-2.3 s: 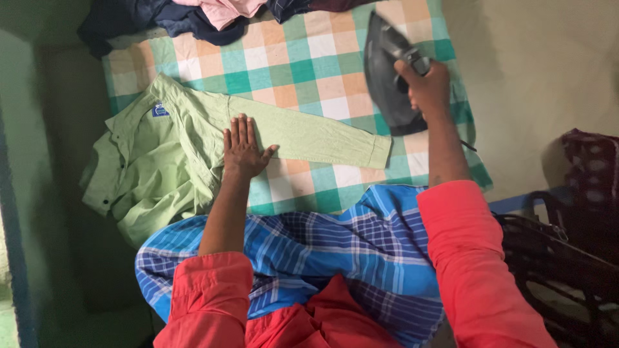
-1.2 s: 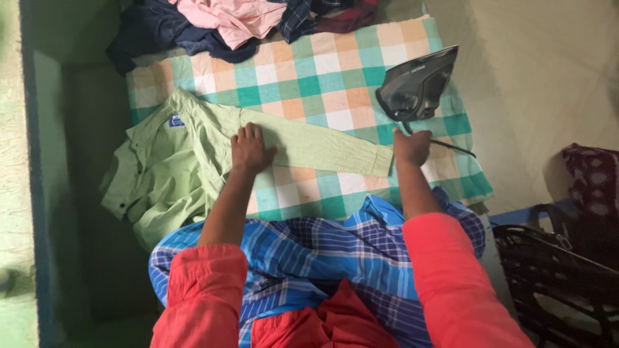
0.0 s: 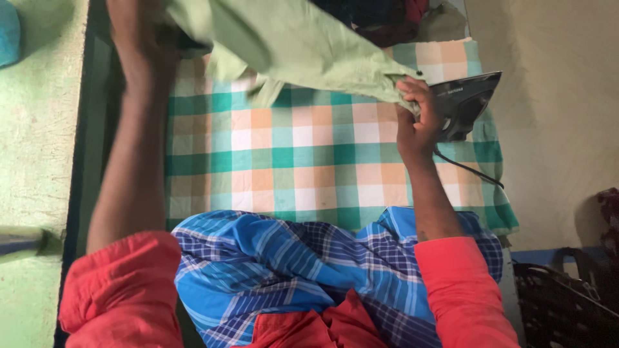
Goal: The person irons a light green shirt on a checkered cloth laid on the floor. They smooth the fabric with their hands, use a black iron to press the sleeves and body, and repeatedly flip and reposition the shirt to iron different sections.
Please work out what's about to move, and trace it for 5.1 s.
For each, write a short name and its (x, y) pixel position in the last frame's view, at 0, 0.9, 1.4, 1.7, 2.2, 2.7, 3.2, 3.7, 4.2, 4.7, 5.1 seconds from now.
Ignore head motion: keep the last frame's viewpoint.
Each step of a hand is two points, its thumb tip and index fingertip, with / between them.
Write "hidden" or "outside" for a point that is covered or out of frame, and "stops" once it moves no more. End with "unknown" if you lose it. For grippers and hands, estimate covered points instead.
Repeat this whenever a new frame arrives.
light green shirt: (280, 43) (246, 83) (244, 83) (246, 85) (245, 81) (249, 78) stops
right hand: (398, 103)/(403, 96) (367, 148)/(373, 123) (362, 158)/(362, 154) (366, 156)/(367, 153) (367, 157)/(366, 153) (388, 139)/(384, 130) (382, 135)/(382, 121) (351, 153)/(372, 127) (365, 149)/(371, 136) (370, 149)/(380, 132) (441, 161)/(456, 157)

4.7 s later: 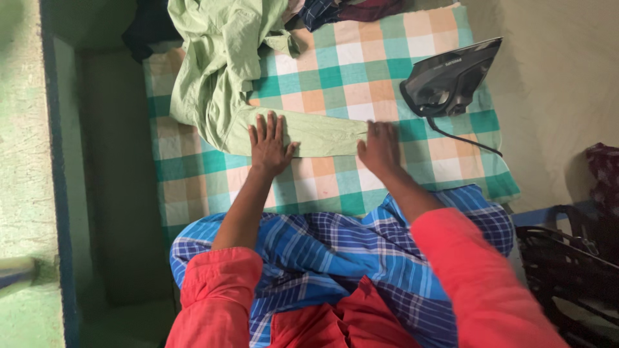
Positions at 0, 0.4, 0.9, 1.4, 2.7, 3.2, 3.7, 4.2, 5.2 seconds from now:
black iron: (447, 80) (447, 80) (440, 75) (323, 138) (231, 126) (232, 116) (257, 97) (277, 102) (270, 127)
light green shirt: (230, 77) (230, 77) (224, 88) (218, 89) (212, 82) (208, 76) (209, 84) stops
left hand: (296, 143)/(279, 115) (316, 158)/(310, 131) (244, 155)/(223, 140) (221, 144)/(218, 152) (211, 148)/(211, 147) (219, 145)/(208, 134) (241, 147)/(232, 132) (268, 141)/(233, 116) (250, 135)/(234, 114)
right hand: (360, 143)/(370, 124) (434, 148)/(449, 142) (427, 108)/(438, 93) (337, 129)/(349, 111) (257, 132)/(258, 104) (258, 124)/(254, 101) (276, 104)/(278, 79) (291, 109)/(296, 85) (279, 127)/(295, 110)

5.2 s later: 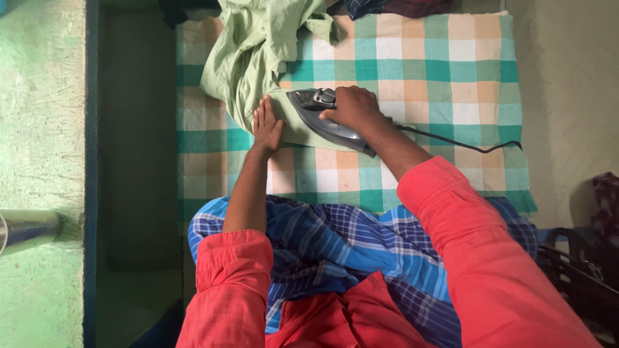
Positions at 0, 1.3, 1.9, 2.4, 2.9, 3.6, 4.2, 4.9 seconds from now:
black iron: (329, 117) (377, 129) (401, 135) (416, 133) (398, 136) (350, 122) (315, 103) (377, 127)
left hand: (283, 122)/(270, 98) (310, 138)/(282, 96) (308, 140)/(281, 97) (306, 139)/(280, 97) (307, 124)/(292, 95) (291, 135)/(259, 97) (284, 163)/(264, 120) (297, 145)/(272, 116)
right hand: (322, 118)/(340, 103) (369, 137)/(383, 117) (391, 141)/(409, 122) (405, 128)/(431, 121) (389, 143)/(408, 119) (340, 131)/(360, 105) (307, 112)/(325, 91) (374, 131)/(386, 109)

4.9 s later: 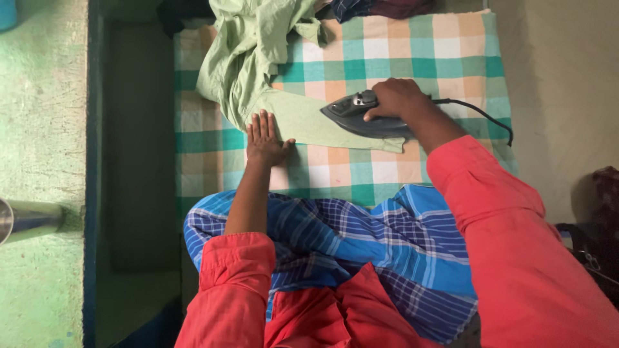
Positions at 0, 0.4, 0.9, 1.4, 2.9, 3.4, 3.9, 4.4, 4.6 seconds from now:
black iron: (368, 114) (397, 124) (413, 111) (484, 39) (482, 91) stops
light green shirt: (251, 66) (251, 66) (251, 66) (251, 66) (283, 65) (310, 90) (297, 121) (282, 111) (325, 59)
left hand: (293, 139)/(268, 112) (292, 140)/(266, 113) (291, 141)/(265, 114) (289, 140)/(263, 114) (260, 93)/(253, 101) (251, 81)/(238, 35) (290, 145)/(277, 93) (208, 44)/(207, 19) outside
right hand: (367, 121)/(378, 99) (392, 130)/(410, 111) (405, 104)/(433, 96) (472, 51)/(499, 53) (353, 185)/(354, 174) (372, 96)/(375, 91) (300, 189)/(307, 171) (367, 168)/(368, 155) (430, 78)/(435, 62)

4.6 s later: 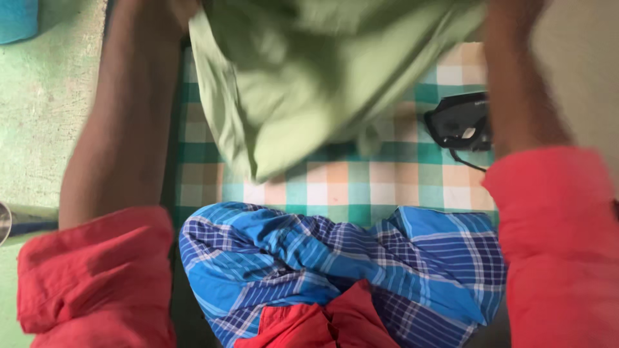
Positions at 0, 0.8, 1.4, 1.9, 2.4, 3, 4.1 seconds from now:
light green shirt: (309, 72) (316, 86) (318, 98) (320, 93) (323, 88) (325, 88) (320, 95)
left hand: outside (231, 124)/(219, 111) (224, 164)/(218, 160) (296, 120)/(302, 105) (311, 100)/(317, 85) (312, 84)/(315, 81) (271, 138)/(272, 125)
right hand: (412, 92)/(418, 78) (407, 146)/(401, 143) (406, 170)/(406, 169) (350, 156)/(361, 135) (349, 158)/(364, 134) stops

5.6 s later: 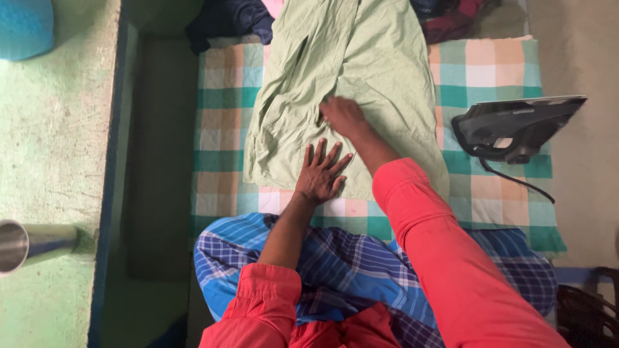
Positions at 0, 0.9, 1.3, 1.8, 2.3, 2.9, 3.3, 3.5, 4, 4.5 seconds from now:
black iron: (513, 128) (513, 128) (513, 128) (513, 128) (513, 128) (515, 121) (437, 190) (436, 192) (429, 184) (447, 176)
light green shirt: (348, 97) (354, 121) stops
left hand: (344, 178)/(351, 154) (345, 172)/(344, 141) (313, 163)/(294, 133) (317, 186)/(290, 157) (345, 188)/(327, 153) (346, 191)/(328, 156) (348, 191)/(330, 156) (348, 191)/(330, 156) (358, 189)/(348, 155) (360, 191)/(347, 153)
right hand: (329, 118)/(326, 113) (361, 168)/(377, 144) (415, 164)/(450, 154) (409, 189)/(446, 175) (415, 167)/(446, 165) (491, 142)/(513, 133) (434, 183)/(447, 167) (426, 189)/(444, 172) (421, 164)/(444, 166) (444, 154)/(466, 160)

